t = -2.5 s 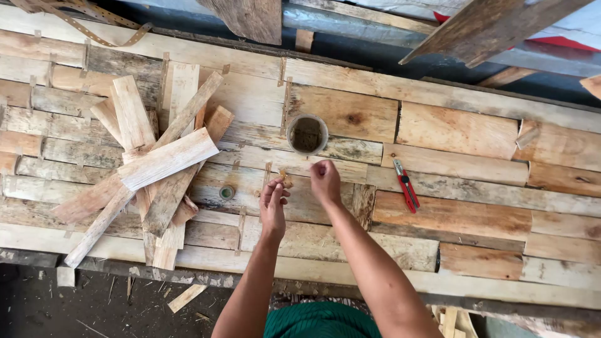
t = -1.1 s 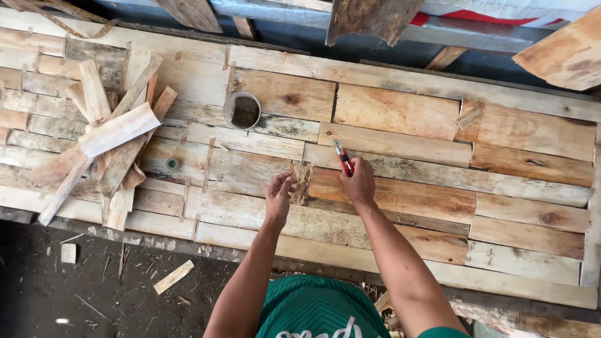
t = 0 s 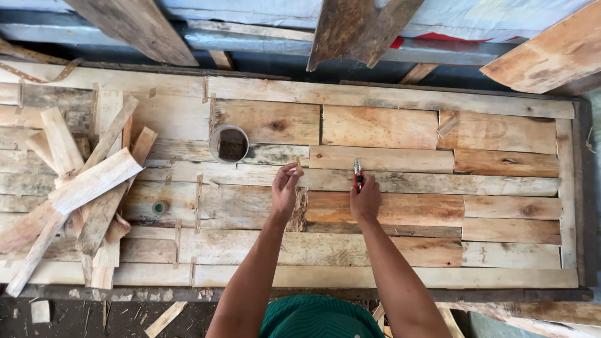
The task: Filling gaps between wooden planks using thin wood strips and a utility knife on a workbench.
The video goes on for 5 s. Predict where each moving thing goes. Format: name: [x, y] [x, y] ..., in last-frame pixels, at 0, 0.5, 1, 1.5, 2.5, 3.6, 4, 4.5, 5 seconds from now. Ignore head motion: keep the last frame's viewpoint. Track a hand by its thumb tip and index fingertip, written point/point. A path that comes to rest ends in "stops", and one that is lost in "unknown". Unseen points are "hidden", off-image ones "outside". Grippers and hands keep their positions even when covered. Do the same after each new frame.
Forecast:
red utility knife: [358, 178] [350, 145] [346, 140] [345, 141] [359, 115] [351, 106] stops
short strip of brown paper tape: [298, 168] [289, 116] [307, 113] [307, 113] [317, 117] [310, 104] stops
left hand: [297, 172]/[297, 165] [316, 142]/[287, 120] [318, 145]/[305, 117] [318, 146]/[306, 118] [322, 147]/[315, 119] [313, 134]/[308, 105] [319, 132]/[305, 101] [320, 133]/[307, 102] [324, 133]/[308, 103]
right hand: [352, 187]/[365, 176] [348, 152]/[351, 139] [347, 151]/[349, 135] [347, 152]/[347, 137] [360, 127]/[362, 109] [354, 121]/[357, 101] stops

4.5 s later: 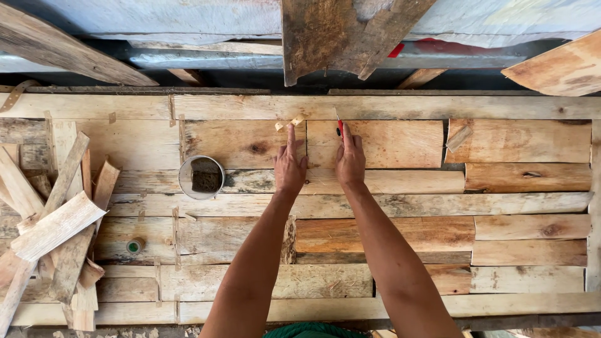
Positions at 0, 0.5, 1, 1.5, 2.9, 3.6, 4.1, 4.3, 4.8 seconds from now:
red utility knife: [340, 129] [339, 128] [339, 127] [343, 130] [367, 150] [333, 152] [330, 152] [332, 152] [338, 158]
short strip of brown paper tape: [290, 123] [291, 124] [306, 109] [310, 103] [310, 105] [304, 100] stops
left hand: [305, 158]/[287, 126] [311, 157]/[289, 126] [315, 156]/[303, 112] [319, 148]/[306, 106] [318, 149]/[307, 107] [314, 150]/[301, 103] stops
right hand: [343, 144]/[347, 122] [343, 144]/[345, 121] [341, 140]/[345, 121] [346, 142]/[349, 122] [368, 162]/[376, 144] [336, 162]/[338, 145] [336, 164]/[335, 145] [337, 163]/[337, 145] [339, 164]/[340, 152]

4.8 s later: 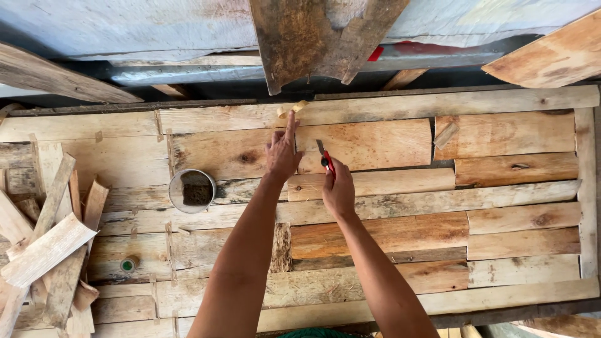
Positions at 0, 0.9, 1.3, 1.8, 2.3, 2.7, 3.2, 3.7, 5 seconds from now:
red utility knife: [328, 162] [321, 215] [323, 214] stops
short strip of brown paper tape: [292, 109] [273, 194] [286, 211] [283, 232] [281, 248] [294, 227] [294, 247] [268, 242] [204, 171]
left hand: [302, 155]/[289, 113] [281, 193]/[278, 183] [280, 222]/[285, 205] [272, 238]/[279, 223] [268, 260]/[271, 245] [272, 250]/[271, 253] [294, 266]/[291, 257] [256, 251]/[257, 251] [189, 182]/[189, 190]
right hand: [328, 169]/[328, 156] [322, 226]/[328, 213] [292, 218]/[292, 211] [291, 230]/[294, 225] [288, 239]/[286, 242] [294, 241]/[293, 241] [301, 247]/[305, 238] [269, 242]/[274, 243] [201, 176]/[210, 175]

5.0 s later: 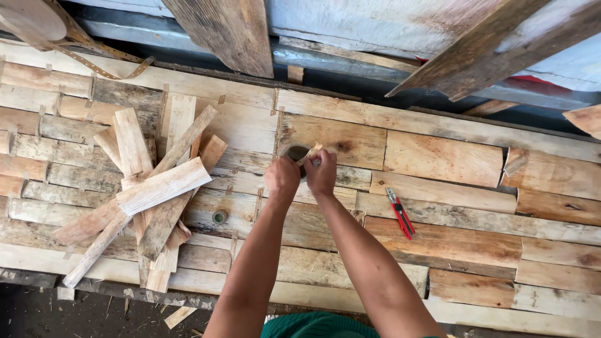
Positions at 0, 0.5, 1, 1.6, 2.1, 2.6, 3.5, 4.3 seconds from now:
short strip of brown paper tape: [309, 155] [308, 162] [309, 162] [300, 168] [297, 185] [299, 191] [379, 185] [409, 162]
left hand: [293, 162]/[289, 169] [296, 165]/[288, 172] [299, 167]/[288, 172] [296, 182]/[292, 191] [289, 205]/[291, 210] [293, 214]/[295, 218] [349, 219]/[339, 208] [379, 148]/[390, 126]
right hand: [305, 159]/[314, 159] [301, 163]/[317, 159] [297, 165]/[316, 160] [298, 164]/[319, 162] [298, 165]/[320, 162] [308, 180]/[307, 188] [378, 181]/[377, 183] [407, 168]/[404, 170]

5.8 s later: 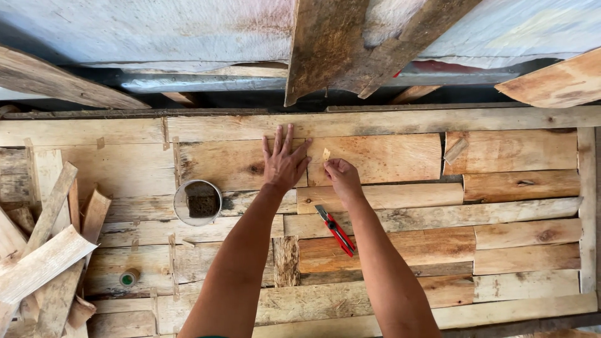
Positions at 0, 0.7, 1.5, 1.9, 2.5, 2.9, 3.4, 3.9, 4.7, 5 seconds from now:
short strip of brown paper tape: [327, 157] [309, 156] stops
left hand: [311, 158]/[310, 139] [301, 157]/[298, 135] [300, 155]/[297, 133] [300, 153]/[303, 133] [301, 153]/[304, 130] stops
right hand: [325, 163]/[323, 166] [310, 146]/[310, 153] [308, 146]/[314, 153] [309, 146]/[312, 152] [307, 144]/[313, 153] [307, 144]/[312, 153] [308, 144]/[311, 151] [312, 162]/[315, 165] [306, 170]/[313, 176] [307, 173]/[313, 176]

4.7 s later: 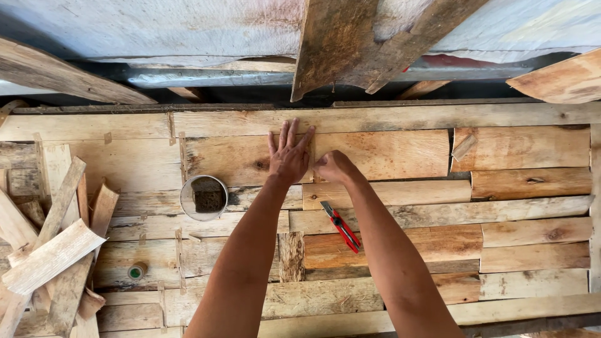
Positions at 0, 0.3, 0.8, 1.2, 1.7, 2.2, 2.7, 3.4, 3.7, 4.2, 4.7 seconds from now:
left hand: [305, 152]/[313, 126] [305, 151]/[313, 125] [309, 145]/[313, 126] [306, 141]/[313, 127] [311, 137]/[311, 128] [313, 139]/[311, 128] [315, 143]/[311, 126] [316, 143]/[298, 119] [313, 143]/[299, 119] stops
right hand: [312, 168]/[318, 174] [313, 171]/[319, 174] [312, 171]/[318, 174] [311, 172]/[317, 174] [311, 174]/[318, 175] [310, 175]/[318, 177] [320, 133]/[328, 139] [305, 132]/[331, 136] [305, 132]/[333, 134] [305, 130]/[332, 138] [313, 126]/[327, 138]

